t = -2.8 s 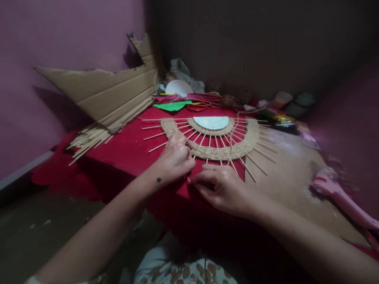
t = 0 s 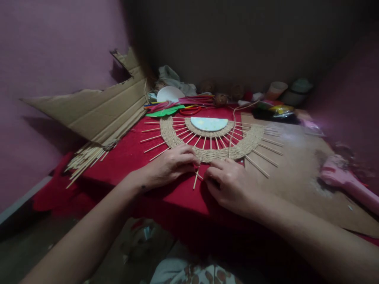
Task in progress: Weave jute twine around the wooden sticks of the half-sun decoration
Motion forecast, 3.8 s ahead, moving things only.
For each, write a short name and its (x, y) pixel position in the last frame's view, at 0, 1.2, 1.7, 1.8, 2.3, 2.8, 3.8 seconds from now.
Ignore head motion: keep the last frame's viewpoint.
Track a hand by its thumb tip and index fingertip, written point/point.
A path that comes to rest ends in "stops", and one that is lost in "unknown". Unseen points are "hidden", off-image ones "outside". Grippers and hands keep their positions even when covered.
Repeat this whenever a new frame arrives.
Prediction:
strand of jute twine: (230, 147) (228, 149) (234, 136) (235, 136) (235, 137) (235, 136) (253, 146)
left hand: (196, 168)/(200, 170) (198, 173)/(199, 173) (189, 159)/(195, 159) (194, 157)/(198, 156) (212, 162)/(217, 150) (216, 160)/(219, 148) (217, 157)/(218, 162)
right hand: (209, 178)/(207, 182) (219, 188)/(215, 194) (233, 160)/(231, 164) (232, 160)/(230, 164) (230, 160)/(227, 163) (234, 158)/(229, 162) (237, 184)/(227, 188)

